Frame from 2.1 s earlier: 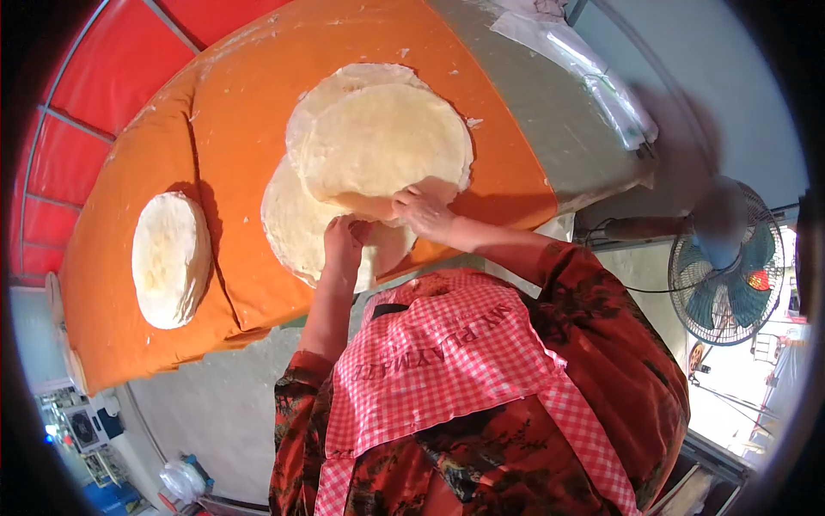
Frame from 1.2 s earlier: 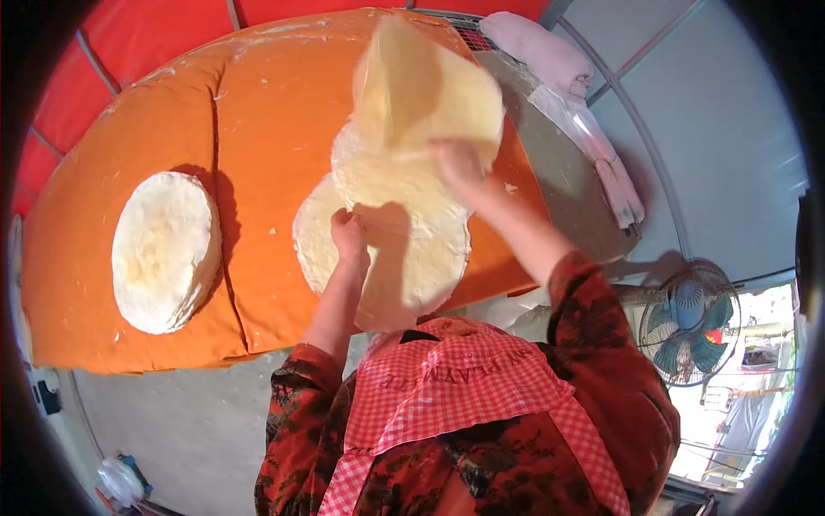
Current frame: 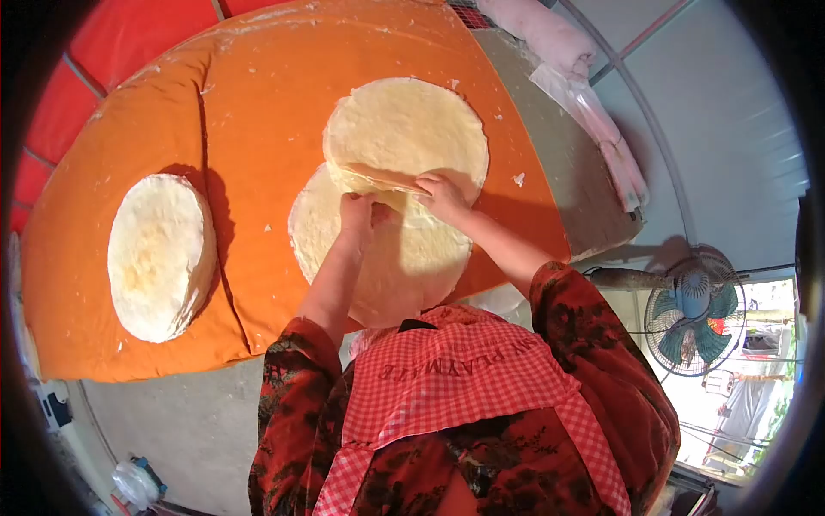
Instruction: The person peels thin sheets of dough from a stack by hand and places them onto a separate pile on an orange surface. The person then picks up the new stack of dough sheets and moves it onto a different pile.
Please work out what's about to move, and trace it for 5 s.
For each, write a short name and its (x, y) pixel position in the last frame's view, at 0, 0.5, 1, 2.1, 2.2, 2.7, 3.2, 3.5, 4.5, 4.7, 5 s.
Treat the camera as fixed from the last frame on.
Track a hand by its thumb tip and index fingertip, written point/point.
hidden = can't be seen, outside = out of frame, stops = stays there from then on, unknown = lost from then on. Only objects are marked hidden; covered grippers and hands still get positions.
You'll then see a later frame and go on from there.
stack of thin round dough sheets: (406, 137) (406, 135) (412, 95) (408, 141) (408, 143) (412, 102) (394, 216) (399, 235) (389, 235) (388, 188) (398, 183)
left hand: (371, 190)/(374, 190) (377, 191)/(382, 187) (346, 192)/(338, 186) (365, 176)/(373, 185) (365, 178)/(375, 187) (320, 241)/(316, 242) (342, 304)/(332, 305) (343, 310)/(345, 307) (347, 298)/(351, 289) (356, 297)/(354, 286) (355, 306)/(347, 299)
right hand: (418, 196)/(417, 184) (420, 183)/(415, 171) (435, 159)/(421, 156) (415, 211)/(414, 193) (408, 219)/(412, 190) (448, 99)/(440, 92) (417, 274)/(411, 273) (394, 290)/(391, 288) (376, 288)/(374, 272) (393, 166)/(389, 161) (400, 226)/(393, 224)

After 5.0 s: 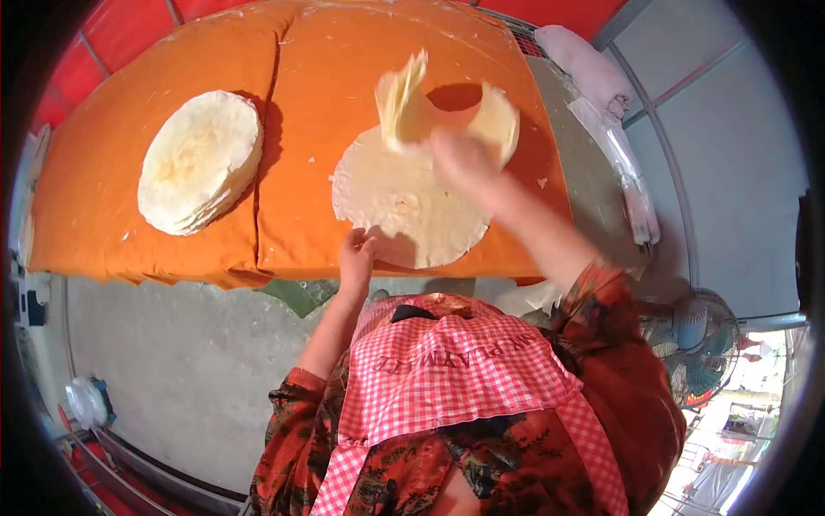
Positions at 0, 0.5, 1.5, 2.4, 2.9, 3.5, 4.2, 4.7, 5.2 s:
stack of thin round dough sheets: (445, 123) (458, 67) (417, 184) (420, 184) (422, 116) (394, 167) (379, 38) (381, 153) (384, 150)
left hand: (373, 239)/(367, 233) (389, 264)/(390, 239) (388, 266)/(389, 264) (388, 260)/(392, 252) (341, 236)/(359, 234) (346, 205)/(352, 198) (300, 46)/(299, 45) (343, 198)/(341, 191) (349, 208)/(352, 201)
right hand: (438, 156)/(432, 157) (490, 32)/(485, 29) (422, 251)/(418, 248) (417, 259)/(412, 246) (423, 63)/(419, 62) (462, 168)/(459, 163) (473, 8)/outside (448, 158)/(448, 150) (448, 159)/(450, 145)

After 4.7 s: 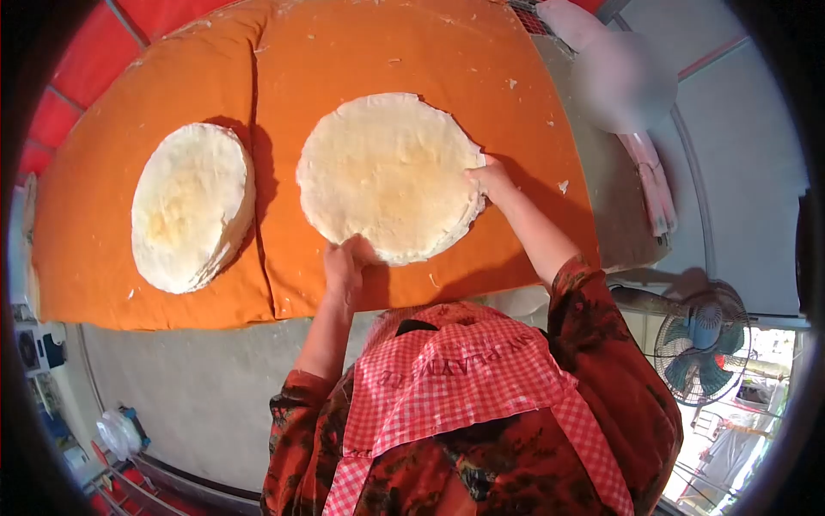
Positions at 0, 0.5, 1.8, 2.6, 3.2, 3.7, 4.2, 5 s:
left hand: (356, 236)/(352, 226) (365, 250)/(366, 237) (383, 259)/(365, 238) (377, 252)/(362, 238) (377, 251)/(362, 238) (377, 257)/(360, 238) (378, 256)/(362, 237) (369, 250)/(362, 238)
right hand: (465, 172)/(463, 162) (467, 180)/(468, 164) (451, 235)/(441, 222) (410, 243)/(395, 229) (399, 250)/(385, 233) (404, 249)/(392, 234) (395, 253)/(385, 232) (403, 253)/(389, 238)

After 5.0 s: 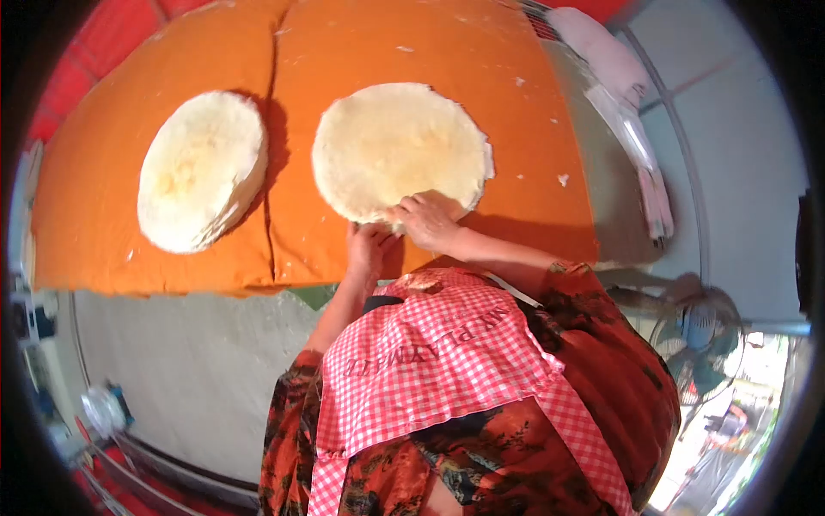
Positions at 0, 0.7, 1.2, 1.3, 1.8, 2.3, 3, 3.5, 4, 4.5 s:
stack of thin round dough sheets: (401, 154) (411, 165) (415, 166) (416, 165) (406, 176) (410, 166) (396, 162) (390, 162) stops
single thin dough sheet: hidden hidden hidden hidden (435, 127) (552, 155) stops
left hand: (375, 219)/(368, 208) (380, 228)/(380, 223) (362, 221)/(360, 219) (361, 221)/(360, 218) (340, 212)/(352, 215) (353, 222)/(353, 221) (339, 207)/(336, 199) (332, 202)/(335, 197) (336, 202)/(338, 196) (320, 195)/(339, 192)
right hand: (407, 224)/(395, 209) (479, 191)/(471, 188) (484, 165)/(492, 163) (481, 159)/(488, 156) (496, 80)/(497, 77) (580, 186)/(583, 182) (329, 186)/(347, 174) (342, 181)/(352, 180) (337, 191)/(344, 175) (344, 187)/(342, 167)

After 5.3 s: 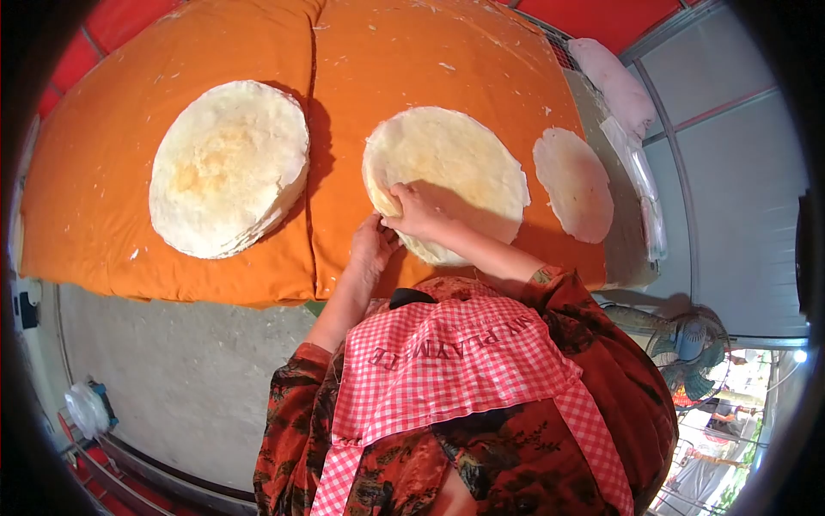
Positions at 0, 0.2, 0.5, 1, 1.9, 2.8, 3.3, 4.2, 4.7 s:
single thin dough sheet: (574, 183) (574, 183) (574, 183) (574, 183) (574, 183) (589, 172) (491, 189) (514, 76) (445, 185)
left hand: (371, 208)/(390, 207) (369, 202)/(389, 204) (380, 209)/(391, 207) (391, 209)/(391, 208) (381, 205)/(393, 202) (399, 219)/(396, 208) (393, 220)/(392, 210) stops
right hand: (385, 222)/(394, 192) (391, 219)/(397, 194) (410, 215)/(408, 199) (397, 213)/(407, 196) (394, 217)/(396, 210) (586, 176)/(585, 176) (474, 245)/(469, 239) (528, 36)/(519, 35) (466, 248)/(461, 243)

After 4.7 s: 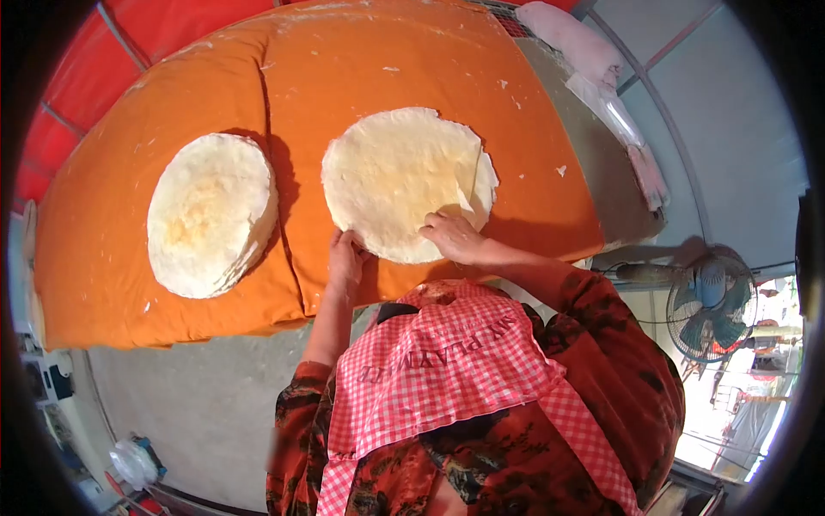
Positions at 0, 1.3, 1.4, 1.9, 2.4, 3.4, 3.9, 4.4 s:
stack of thin round dough sheets: (407, 184) (404, 183) (400, 182) (392, 182) (390, 182) (408, 177) (421, 187) (415, 188)
left hand: (354, 231)/(357, 221) (344, 225)/(355, 221) (344, 225)/(354, 221) (343, 224)/(353, 218) (342, 225)/(349, 218) (361, 214)/(365, 208) (370, 237)/(370, 226) (360, 226)/(369, 221)
right hand: (434, 239)/(430, 235) (349, 166)/(336, 171) (350, 166)/(335, 174) (344, 165)/(333, 170) (339, 180)/(333, 185) (489, 220)/(492, 220) (499, 179)/(486, 183) (476, 173)/(475, 168)

